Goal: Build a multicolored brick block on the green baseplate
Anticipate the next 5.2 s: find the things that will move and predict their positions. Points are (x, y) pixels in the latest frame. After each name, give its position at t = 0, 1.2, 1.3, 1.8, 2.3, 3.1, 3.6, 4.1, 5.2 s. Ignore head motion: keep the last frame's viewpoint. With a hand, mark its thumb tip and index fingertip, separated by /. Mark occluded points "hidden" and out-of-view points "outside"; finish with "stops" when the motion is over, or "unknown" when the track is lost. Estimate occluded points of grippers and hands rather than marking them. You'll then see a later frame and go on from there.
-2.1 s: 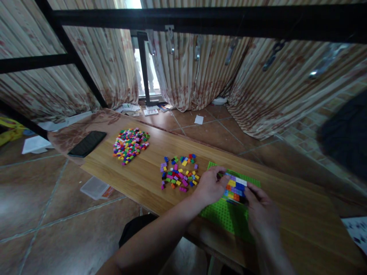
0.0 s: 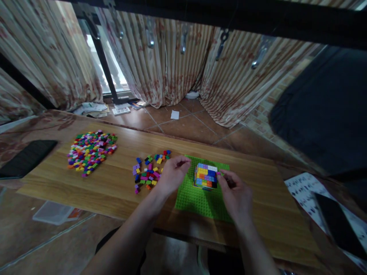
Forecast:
left hand: (192, 164)/(193, 164) (192, 166)/(195, 166) (193, 167)/(197, 167) (197, 173)/(200, 167) (197, 171)/(199, 168) (153, 141)/(154, 143) (138, 140)/(139, 140) (132, 143)/(133, 140) (151, 148)/(150, 146)
right hand: (219, 174)/(218, 172) (215, 172)/(216, 171) (215, 172)/(215, 171) (214, 173)/(215, 170) (228, 168)/(226, 169) (182, 194)/(178, 196) (172, 192)/(166, 194) (164, 192)/(159, 193) (153, 188)/(151, 188)

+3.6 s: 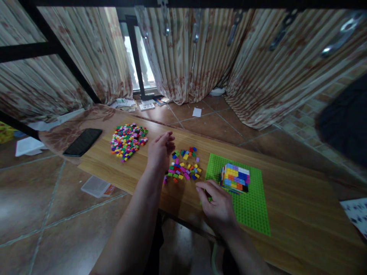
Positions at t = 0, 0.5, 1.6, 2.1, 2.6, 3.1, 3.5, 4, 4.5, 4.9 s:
small magenta brick: (248, 180) (248, 180) (248, 180) (248, 180) (248, 180) (248, 180) (248, 177) (262, 175) (251, 171) (262, 177)
small orange brick: (175, 180) (175, 180) (180, 179) (219, 175) (231, 179) hidden hidden hidden (222, 173) hidden
yellow and blue brick piece: hidden hidden hidden hidden hidden hidden hidden (257, 183) (244, 180) (256, 185)
left hand: (172, 133)/(172, 134) (167, 136)/(166, 134) (184, 142)/(182, 140) (225, 164)/(220, 167) (234, 175)/(233, 179) (235, 181)/(247, 176) (235, 182)/(243, 178) (234, 183)/(244, 178) (221, 169)/(228, 176) (227, 164)/(224, 171)
right hand: (200, 188)/(194, 188) (192, 187)/(186, 186) (182, 181)/(179, 180) (220, 179)/(217, 177) (247, 181)/(245, 178) (248, 179)/(245, 181) (250, 180)/(245, 184) (267, 178)/(260, 181) (252, 176)/(245, 179) (264, 178)/(259, 183)

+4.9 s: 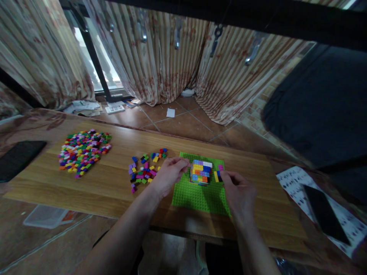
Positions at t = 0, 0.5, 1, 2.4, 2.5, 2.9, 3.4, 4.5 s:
small orange brick: hidden hidden hidden hidden hidden hidden (165, 163) (221, 170)
left hand: (190, 162)/(189, 169) (197, 166)/(196, 165) (196, 169)/(195, 163) (207, 174)/(196, 163) (207, 174)/(196, 164) (206, 168)/(187, 157) (155, 143)/(169, 146) (194, 159)/(193, 157)
right hand: (222, 169)/(220, 173) (216, 172)/(213, 176) (209, 173)/(209, 176) (211, 167)/(209, 173) (212, 167)/(210, 174) (226, 165)/(220, 170) (168, 182)/(165, 183) (224, 165)/(221, 170)

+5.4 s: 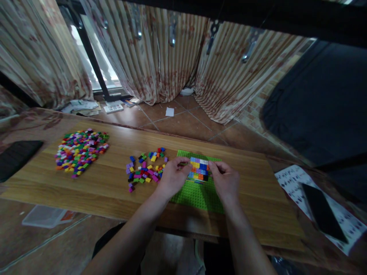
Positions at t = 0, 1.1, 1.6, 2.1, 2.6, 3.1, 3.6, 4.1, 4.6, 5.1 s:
magenta brick: hidden hidden hidden hidden hidden (161, 183) (161, 182) (190, 175) (214, 172) (211, 172)
left hand: (191, 166)/(192, 163) (193, 169)/(194, 165) (193, 170)/(195, 172) (191, 165)/(194, 173) (157, 143)/(160, 147) (153, 143)/(154, 147) (163, 147)/(162, 149) (177, 156)/(178, 157) (184, 159)/(186, 160) (191, 162)/(192, 162)
right hand: (210, 161)/(208, 167) (207, 164)/(208, 165) (216, 162)/(210, 167) (213, 165)/(207, 172) (191, 176)/(186, 173) (163, 185)/(159, 181) (165, 184)/(159, 183) (192, 179)/(189, 175) (218, 174)/(215, 173) (215, 174)/(210, 173)

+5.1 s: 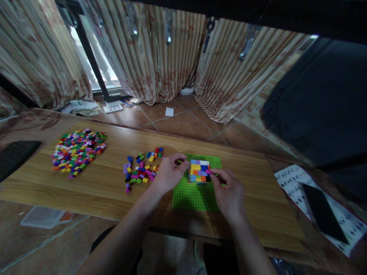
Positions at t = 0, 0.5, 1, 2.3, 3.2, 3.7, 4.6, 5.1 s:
magenta brick: (209, 172) (207, 172) (206, 172) (194, 173) stops
left hand: (189, 162)/(189, 162) (191, 166)/(192, 162) (188, 165)/(191, 162) (190, 171)/(193, 169) (189, 169)/(192, 169) (193, 171)/(193, 168) (195, 169)/(192, 164) (191, 167)/(192, 164)
right hand: (213, 174)/(208, 173) (212, 173)/(206, 172) (208, 173)/(206, 174) (196, 176)/(194, 174) (199, 174)/(193, 172) (202, 171)/(203, 167) (198, 168)/(210, 160) (199, 168)/(206, 161)

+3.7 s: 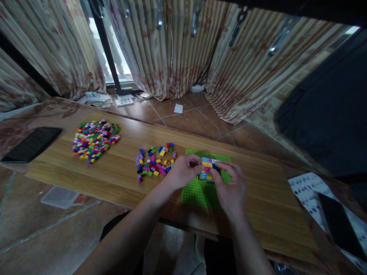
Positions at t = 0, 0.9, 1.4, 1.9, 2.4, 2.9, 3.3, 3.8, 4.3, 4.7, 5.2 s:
magenta brick: hidden hidden hidden hidden hidden hidden hidden hidden hidden (163, 172) (186, 166)
left hand: (205, 168)/(204, 166) (206, 166)/(203, 161) (203, 164)/(204, 161) (206, 165)/(203, 161) (207, 166)/(203, 161) (206, 165)/(203, 161) (203, 165)/(202, 160) (194, 154)/(195, 153) (166, 139)/(166, 138) (164, 141)/(163, 140) (189, 160)/(186, 167)
right hand: (214, 169)/(214, 165) (209, 166)/(221, 159) (210, 166)/(217, 160) (213, 167)/(216, 161) (211, 166)/(216, 160) (209, 165)/(214, 159) (209, 165)/(214, 159) (224, 166)/(226, 162) (167, 178)/(164, 176) (163, 173)/(161, 175) (188, 171)/(186, 167)

